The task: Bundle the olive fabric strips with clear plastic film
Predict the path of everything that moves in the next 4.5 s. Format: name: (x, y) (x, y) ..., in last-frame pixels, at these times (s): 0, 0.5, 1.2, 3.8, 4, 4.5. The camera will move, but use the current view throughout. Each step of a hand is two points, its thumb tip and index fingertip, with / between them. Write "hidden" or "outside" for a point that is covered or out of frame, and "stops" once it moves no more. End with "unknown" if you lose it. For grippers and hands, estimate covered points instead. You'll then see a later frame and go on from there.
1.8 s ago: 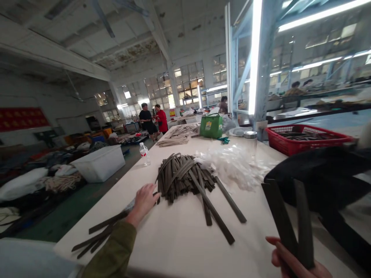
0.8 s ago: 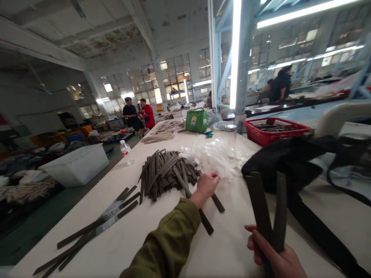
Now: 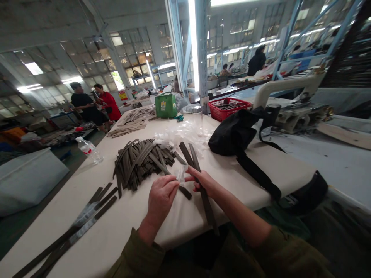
olive fabric strip: (197, 179) (197, 173) (196, 197) (172, 201) (179, 205) (170, 206)
olive fabric strip: (199, 179) (201, 174) (199, 194) hidden (185, 204) (184, 202)
olive fabric strip: (202, 181) (203, 178) (206, 195) hidden (193, 199) (191, 196)
clear plastic sleeve: (181, 178) (186, 182) (141, 182) (147, 189) (163, 201) (158, 211)
left hand: (177, 186)/(179, 185) (184, 191)/(185, 186) (153, 177)/(154, 181) (151, 189)/(158, 186) (159, 194)/(166, 192) (155, 199)/(163, 193)
right hand: (187, 167)/(185, 173) (187, 179)/(188, 171) (196, 195)/(194, 209) unknown

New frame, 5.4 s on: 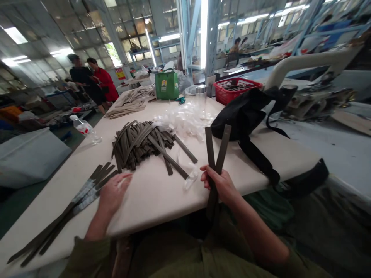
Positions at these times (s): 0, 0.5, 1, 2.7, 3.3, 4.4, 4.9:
olive fabric strip: (212, 168) (215, 171) (188, 168) (182, 197) (180, 199) hidden (148, 190)
olive fabric strip: (219, 168) (217, 172) (189, 166) (194, 188) (191, 193) hidden hidden
clear plastic sleeve: (191, 179) (189, 169) (175, 177) (133, 172) (137, 176) hidden (140, 160)
left hand: (129, 178)/(130, 177) (187, 181)/(185, 184) (187, 188)/(189, 190) (146, 174)/(149, 176) (146, 175)/(147, 176) unknown
right hand: (206, 166)/(201, 170) (204, 170)/(199, 175) (183, 174)/(187, 179) (187, 200)/(191, 214) (185, 200)/(191, 216) unknown

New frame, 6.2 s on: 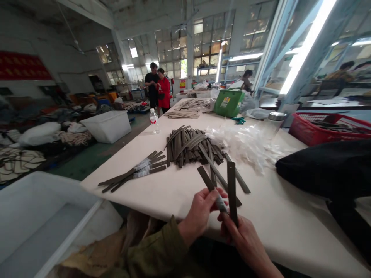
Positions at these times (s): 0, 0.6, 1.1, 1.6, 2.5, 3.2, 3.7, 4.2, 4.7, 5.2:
olive fabric strip: (220, 204) (148, 146) (159, 164) (151, 170) (151, 170) (151, 170) hidden hidden hidden hidden
olive fabric strip: (233, 208) (277, 217) (286, 218) (283, 220) (262, 204) (270, 213) (234, 229) (258, 208) (265, 212) (244, 243)
clear plastic sleeve: (220, 203) (146, 145) (147, 156) (147, 165) (147, 165) (147, 165) hidden hidden hidden hidden
clear plastic sleeve: hidden hidden hidden (238, 161) (245, 212) (231, 181) (230, 178) (235, 192) (233, 194) (230, 194)
left hand: (215, 188)/(221, 191) (150, 147)/(149, 142) (173, 157)/(170, 152) (242, 169)/(238, 170) (237, 221)/(238, 202) (222, 182)/(220, 185) (218, 178)/(220, 179) (242, 214)/(244, 214) (239, 214)/(237, 220) (223, 189)/(224, 193)
right hand: (222, 212)/(219, 223) (266, 206)/(252, 204) (275, 208)/(258, 207) (274, 210)/(258, 208) (245, 196)/(246, 202) (265, 212)/(250, 215) (234, 233)/(232, 251) (245, 200)/(236, 205) (254, 204)/(245, 209) (239, 244)/(234, 261)

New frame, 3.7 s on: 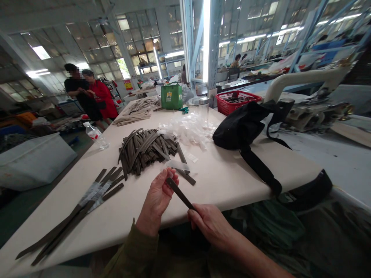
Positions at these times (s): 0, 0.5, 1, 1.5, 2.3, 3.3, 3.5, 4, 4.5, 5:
olive fabric strip: (190, 206) (202, 180) (204, 180) (198, 213) (185, 203) (176, 191) (168, 197) (98, 190) (86, 199) (75, 207)
olive fabric strip: (179, 169) (179, 169) (179, 169) (179, 169) (179, 169) (179, 169) (179, 169) (174, 170) (171, 162) (181, 155)
olive fabric strip: (170, 169) (170, 169) (170, 169) (170, 169) (170, 169) (170, 169) (170, 169) (170, 169) (170, 169) (182, 157)
clear plastic sleeve: (176, 166) (184, 176) (181, 178) (178, 180) (159, 173) (172, 185) (166, 195) (94, 178) (100, 187) (95, 188)
left hand: (167, 171)/(168, 170) (189, 191)/(192, 190) (189, 192)/(190, 197) (171, 179)/(174, 181) (168, 181)/(170, 182) (172, 182)/(178, 179) (160, 175)/(165, 173) (103, 170)/(110, 164) (104, 190)/(98, 185) (101, 188)/(96, 183)
right hand: (190, 210)/(193, 225) (190, 178)/(187, 186) (194, 179)/(191, 186) (194, 216)/(195, 232) (190, 209)/(186, 219) (183, 199)/(183, 208) (181, 202)/(181, 211) (179, 170)/(179, 172) (169, 169)/(176, 154) (178, 155)/(177, 155)

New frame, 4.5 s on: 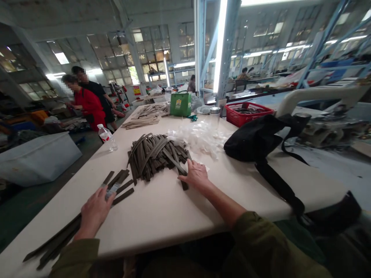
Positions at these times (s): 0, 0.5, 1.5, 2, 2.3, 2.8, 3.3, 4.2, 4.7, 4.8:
olive fabric strip: (96, 202) (85, 210) (95, 211) (95, 211) hidden hidden hidden hidden hidden hidden
olive fabric strip: (181, 170) (191, 164) (208, 212) (245, 207) (246, 200) (205, 188) (200, 181) (218, 219) (210, 219) (210, 220)
olive fabric strip: (193, 165) (193, 162) (218, 209) (252, 206) (252, 202) (206, 186) (198, 173) (223, 206) (211, 208) (211, 208)
olive fabric strip: (183, 181) (193, 166) (224, 220) (260, 215) (260, 212) (212, 195) (203, 184) (229, 223) (219, 223) (219, 224)
clear plastic sleeve: (110, 191) (105, 192) (105, 197) (105, 197) hidden hidden hidden hidden hidden hidden
clear plastic sleeve: (202, 167) (202, 167) (202, 167) (206, 169) (199, 174) (193, 198) (193, 202) (178, 187) (179, 191) (180, 191)
left hand: (113, 194)/(107, 188) (110, 192)/(106, 186) (204, 198)/(212, 193) (209, 172)/(207, 167) (204, 180)/(204, 180) (192, 207)/(198, 205) (195, 202)/(197, 205) (177, 187)/(179, 187) (179, 186)/(182, 186) (180, 186)/(183, 186)
right hand: (179, 178)/(187, 162) (189, 164)/(188, 163) (216, 224)/(214, 230) (244, 206)/(235, 211) (242, 194)/(236, 199) (192, 190)/(193, 186) (190, 186)/(187, 178) (220, 224)/(221, 235) (213, 225)/(216, 236) (213, 225)/(216, 236)

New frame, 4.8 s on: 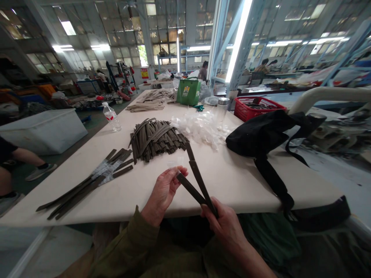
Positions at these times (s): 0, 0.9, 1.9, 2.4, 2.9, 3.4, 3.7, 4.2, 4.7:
olive fabric strip: (201, 201) (197, 185) (183, 185) (141, 181) (99, 175) (106, 170) stops
olive fabric strip: (204, 192) (206, 178) (191, 174) (195, 166) (202, 165) (201, 169) (201, 170) (236, 173) (235, 171)
olive fabric strip: (209, 204) (208, 191) (194, 187) (200, 174) (206, 168) (206, 174) (205, 178) (238, 180) (237, 179)
clear plastic sleeve: (176, 173) (184, 164) (181, 183) (140, 158) (110, 167) stops
left hand: (177, 168)/(180, 169) (195, 180)/(201, 180) (172, 164)/(176, 167) (140, 148)/(147, 149) (117, 163)/(114, 161) (108, 153)/(101, 156) (120, 133)/(119, 140) (212, 142)/(213, 134) (216, 151)/(213, 146)
right hand: (203, 205)/(205, 215) (200, 195)/(197, 198) (186, 192)/(187, 201) (188, 176)/(186, 179) (194, 176)/(194, 176) (196, 177)/(193, 178) (197, 177)/(193, 179) (231, 172)/(225, 173) (230, 172)/(222, 173)

